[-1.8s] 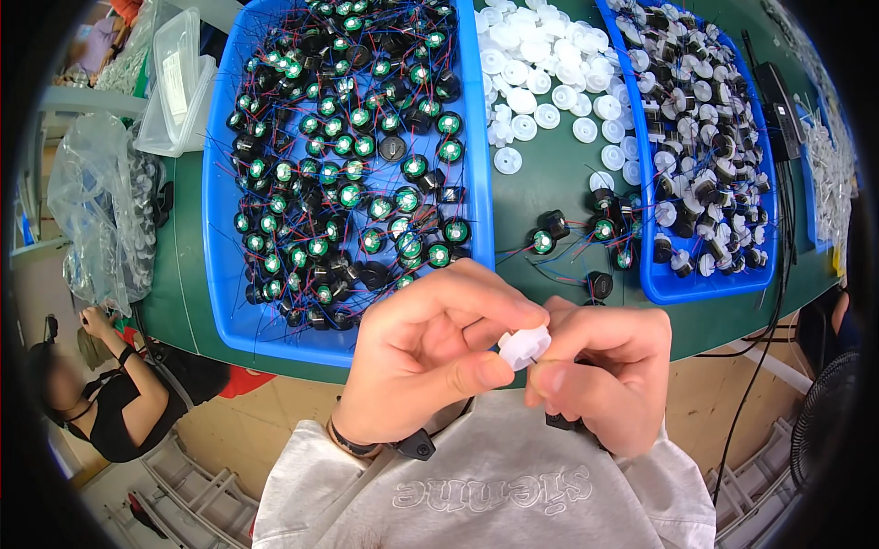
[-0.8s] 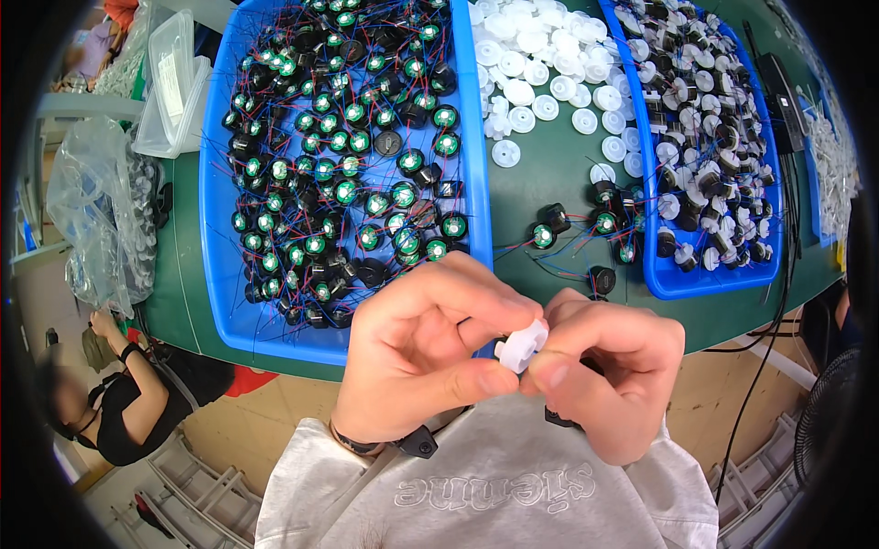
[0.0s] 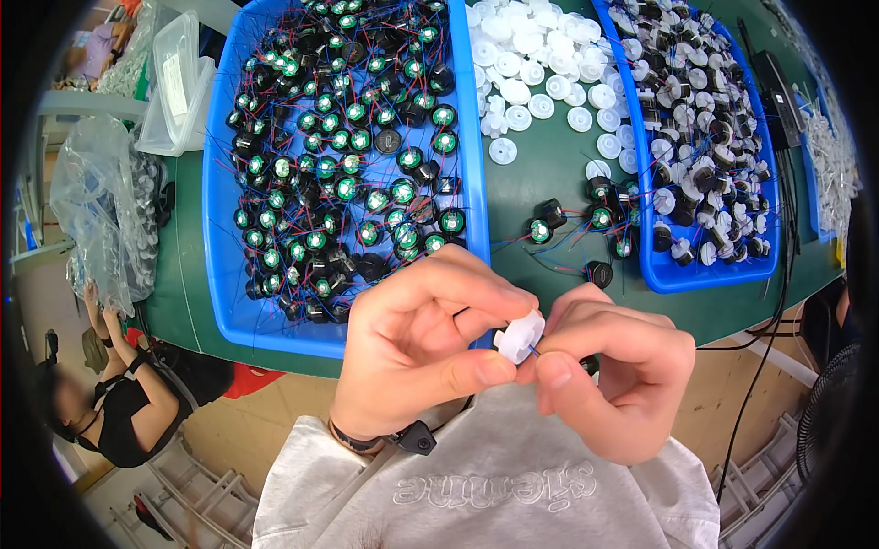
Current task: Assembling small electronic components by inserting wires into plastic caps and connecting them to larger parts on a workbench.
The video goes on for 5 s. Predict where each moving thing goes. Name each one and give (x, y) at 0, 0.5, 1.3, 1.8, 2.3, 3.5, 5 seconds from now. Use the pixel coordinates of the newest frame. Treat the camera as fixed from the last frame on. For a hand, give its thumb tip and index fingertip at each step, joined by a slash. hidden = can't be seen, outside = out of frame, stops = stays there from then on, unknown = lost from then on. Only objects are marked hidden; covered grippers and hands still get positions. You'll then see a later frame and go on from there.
white plastic cap: (521, 338) (528, 333) (466, 349) (468, 340) (469, 331) (431, 340) (426, 362)
black round component with red and blue wires: (589, 365) (592, 356) (540, 365) (550, 354) (546, 353) (458, 361) (449, 382)
left hand: (503, 384)/(506, 304) (513, 366)/(522, 307) (465, 383)/(455, 325) unknown
right hand: (530, 367)/(536, 360) (537, 354)/(539, 346) (496, 351)/(515, 348) (508, 340)/(523, 342) (497, 340)/(517, 335) (479, 360)/(470, 354) (458, 379)/(451, 394)

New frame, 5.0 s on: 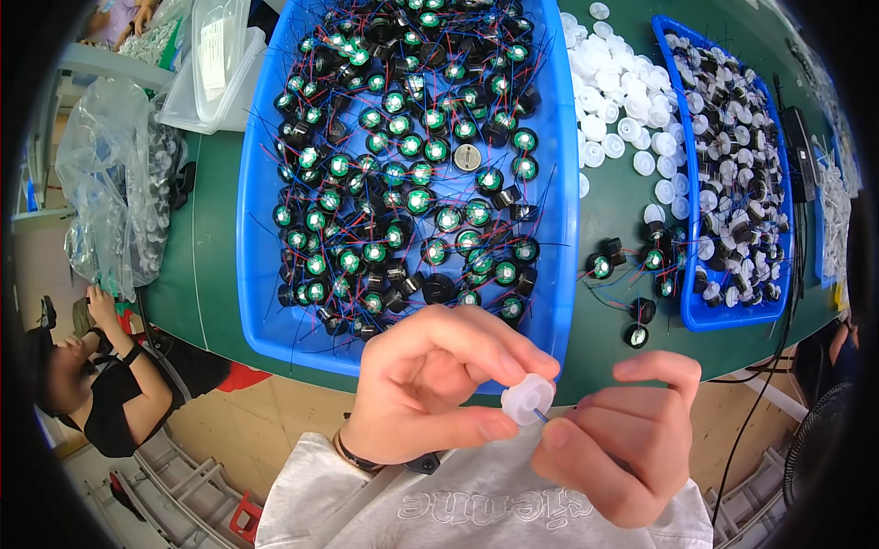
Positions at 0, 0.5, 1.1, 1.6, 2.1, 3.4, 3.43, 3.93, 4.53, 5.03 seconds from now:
left hand: (505, 436)/(502, 372) (514, 446)/(489, 374) (508, 447)/(488, 388) (508, 449)/(492, 386) (508, 440)/(502, 379) (512, 447)/(507, 383) (512, 447)/(506, 383) (519, 442)/(494, 371) (508, 446)/(505, 378) (508, 447)/(510, 380)
right hand: (544, 412)/(559, 430) (550, 411)/(565, 433) (545, 405)/(560, 426) (555, 407)/(571, 424) (553, 417)/(577, 421) (550, 414)/(574, 412) (549, 415)/(573, 413) (557, 415)/(579, 422) (529, 430)/(565, 427) (527, 447)/(557, 437)

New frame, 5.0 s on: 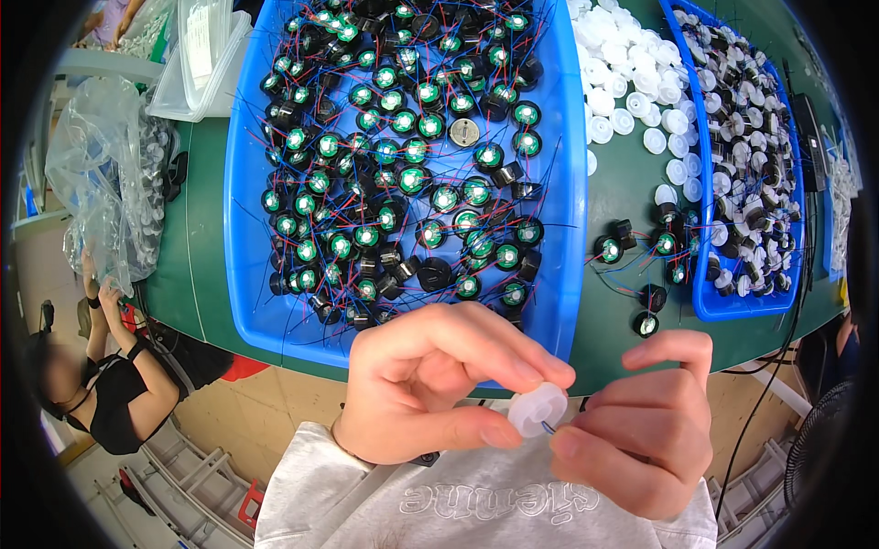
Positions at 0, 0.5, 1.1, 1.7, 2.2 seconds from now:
right hand: (529, 447)/(561, 440) (531, 446)/(556, 442) (535, 423)/(578, 426) (543, 426)/(570, 428) (544, 411)/(571, 420)

